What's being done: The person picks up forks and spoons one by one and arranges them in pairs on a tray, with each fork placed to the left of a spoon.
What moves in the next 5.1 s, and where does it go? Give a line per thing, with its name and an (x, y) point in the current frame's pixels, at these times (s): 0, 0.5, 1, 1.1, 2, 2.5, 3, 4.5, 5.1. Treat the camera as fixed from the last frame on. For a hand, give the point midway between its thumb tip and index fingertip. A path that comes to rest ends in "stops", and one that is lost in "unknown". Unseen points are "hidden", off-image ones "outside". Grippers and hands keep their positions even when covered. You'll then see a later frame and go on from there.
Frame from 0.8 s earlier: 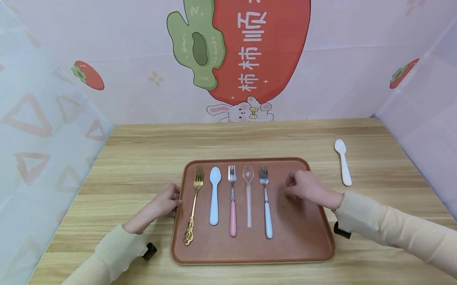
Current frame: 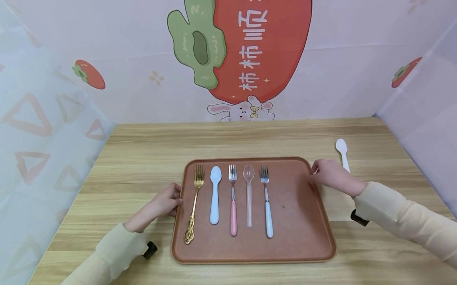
white plastic spoon: (344, 162) (344, 162) (344, 162) (344, 162) (346, 162) (345, 163) (342, 171) (308, 190) (293, 195)
right hand: (309, 177) (322, 166) (334, 158) (336, 157) (340, 163) (341, 167) (340, 174) (306, 190) (291, 194)

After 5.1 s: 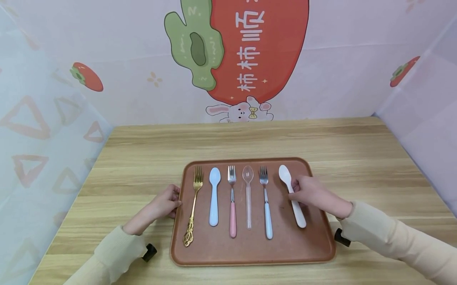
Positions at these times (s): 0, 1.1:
right hand: (290, 195) (280, 195)

